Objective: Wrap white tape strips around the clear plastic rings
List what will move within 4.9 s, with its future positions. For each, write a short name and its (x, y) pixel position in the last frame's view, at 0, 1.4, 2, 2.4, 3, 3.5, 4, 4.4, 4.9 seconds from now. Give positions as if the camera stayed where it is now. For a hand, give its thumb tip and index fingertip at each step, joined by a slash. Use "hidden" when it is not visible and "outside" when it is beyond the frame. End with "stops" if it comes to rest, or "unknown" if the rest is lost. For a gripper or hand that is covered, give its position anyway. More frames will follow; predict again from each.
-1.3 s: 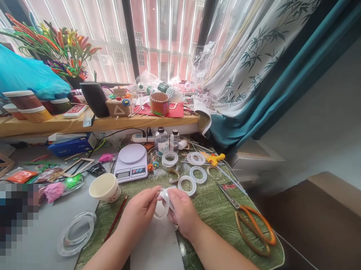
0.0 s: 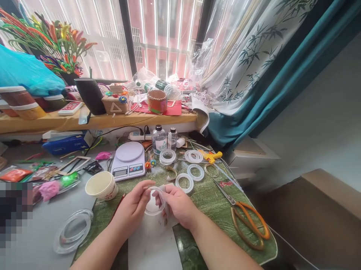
clear plastic ring: (153, 201) (156, 208) (154, 200) (153, 206) (152, 209) (155, 209) (147, 202) (148, 206) (150, 203)
left hand: (149, 192)/(154, 188) (154, 191)/(155, 200) (156, 189)/(151, 203) (155, 190)/(151, 203) (157, 190)/(152, 205) (157, 189)/(150, 205) (151, 184)/(146, 198) (152, 187)/(146, 201) (153, 187)/(147, 201)
right hand: (159, 190)/(156, 196) (162, 191)/(159, 206) (164, 185)/(159, 201) (161, 187)/(158, 205) (162, 196)/(159, 202) (160, 190)/(158, 201) (156, 204)/(148, 204) (157, 200)/(151, 208) (161, 194)/(152, 203)

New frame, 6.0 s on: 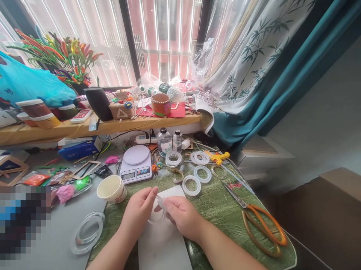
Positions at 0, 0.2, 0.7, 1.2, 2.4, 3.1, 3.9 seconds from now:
clear plastic ring: (156, 210) (160, 212) (161, 209) (159, 213) (163, 218) stops
white tape strip: (162, 204) (168, 198) (165, 199) (164, 205) (167, 210) (166, 210) (168, 208)
left hand: (160, 189)/(152, 207) (161, 188)/(155, 205) (159, 189)/(155, 205) (161, 190)/(153, 206) (162, 193)/(154, 213) (164, 195)/(159, 217) (165, 193)/(161, 217)
right hand: (163, 201)/(161, 219) (166, 195)/(166, 211) (163, 199)/(159, 215) (163, 202)/(160, 216) (168, 198)/(162, 219) (166, 199)/(163, 223) (167, 194)/(164, 216)

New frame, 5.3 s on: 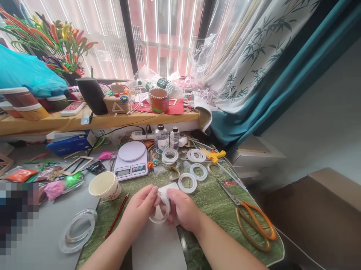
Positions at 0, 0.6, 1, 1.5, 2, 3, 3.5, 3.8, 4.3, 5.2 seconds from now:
clear plastic ring: (159, 208) (153, 199) (150, 193) (155, 192) (156, 196) (153, 205) (152, 201) (152, 199) (151, 198) (157, 195)
white tape strip: (164, 196) (165, 188) (173, 180) (166, 191) (163, 189) (160, 196) (160, 197) (163, 194) (164, 191) (165, 190)
left hand: (159, 187)/(154, 206) (166, 200)/(163, 180) (148, 180)/(157, 179) (157, 184)/(156, 184) (158, 192)/(154, 201) (155, 190)/(151, 205) (152, 188)/(150, 203) (152, 187)/(150, 202) (152, 184)/(150, 197) (146, 192)/(148, 210)
right hand: (167, 192)/(160, 205) (164, 191)/(158, 198) (173, 184)/(164, 186) (167, 188)/(164, 186) (164, 190)/(165, 200) (157, 199)/(169, 212) (156, 201)/(168, 215) (157, 201)/(169, 214) (160, 195)/(170, 206) (158, 195)/(168, 205)

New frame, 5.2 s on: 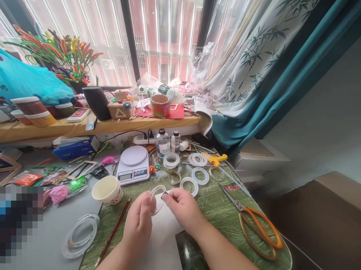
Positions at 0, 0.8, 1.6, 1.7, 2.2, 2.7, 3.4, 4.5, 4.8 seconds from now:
clear plastic ring: (158, 200) (156, 198) (156, 201) (156, 203) (164, 189) (154, 199) (152, 204) (169, 190) (163, 192)
white tape strip: (166, 194) (165, 196) (167, 197) (162, 205) (166, 197) (157, 204) (158, 204) (168, 199) (167, 196)
left hand: (147, 196)/(150, 215) (145, 188)/(150, 207) (149, 196)/(150, 217) (150, 194)/(149, 216) (157, 200)/(162, 209) (145, 197)/(148, 214) (143, 189)/(144, 211) (168, 202)/(167, 206) (159, 201)/(157, 215)
right hand: (159, 199)/(169, 210) (163, 195)/(166, 205) (159, 203)/(167, 208) (158, 207)/(168, 214) (167, 190)/(169, 203) (154, 205)/(158, 220) (157, 202)/(162, 208) (168, 187)/(168, 197) (162, 195)/(165, 201)

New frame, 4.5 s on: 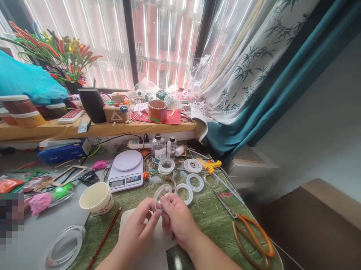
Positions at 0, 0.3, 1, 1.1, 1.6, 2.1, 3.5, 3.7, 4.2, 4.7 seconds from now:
clear plastic ring: (164, 197) (158, 199) (160, 196) (158, 197) (154, 202) (145, 207) (161, 209) (160, 207) (151, 214) (164, 203)
white tape strip: (163, 207) (161, 204) (163, 210) (163, 216) (156, 211) (158, 204) (163, 220) (161, 218) (156, 210) (167, 212)
left hand: (162, 211)/(161, 215) (153, 210)/(151, 225) unknown
right hand: (163, 194)/(163, 205) (156, 203)/(159, 209) (158, 200)/(161, 205) (156, 202)/(158, 206) (151, 208)/(153, 220) (156, 202)/(154, 211) (156, 199)/(159, 213) (153, 206)/(157, 226) (153, 215)/(154, 214) (161, 195)/(163, 208)

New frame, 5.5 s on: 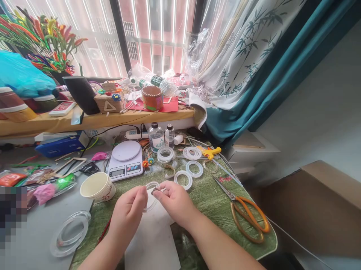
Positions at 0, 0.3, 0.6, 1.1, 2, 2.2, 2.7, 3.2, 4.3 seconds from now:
clear plastic ring: (151, 195) (158, 186) (153, 194) (157, 189) (152, 195) (161, 185) (147, 193) (154, 181) (154, 198)
white tape strip: (159, 190) (161, 189) (162, 187) (158, 191) (157, 191) (163, 192) (167, 189) (169, 195) (159, 190)
left hand: (144, 189)/(140, 209) (152, 193)/(153, 203) (144, 189)/(143, 208) (148, 189)/(151, 204) (146, 186)/(149, 203) (156, 195)/(159, 203) (138, 184)/(140, 201) (154, 190)/(157, 186) (157, 203)/(156, 178)
right hand: (151, 195)/(154, 199) (156, 186)/(160, 195) (152, 194)/(156, 196) (157, 186)/(159, 195) (156, 186)/(159, 193) (160, 182)/(162, 191) (164, 181)/(163, 187) (164, 180)/(163, 187) (157, 191)/(150, 200)

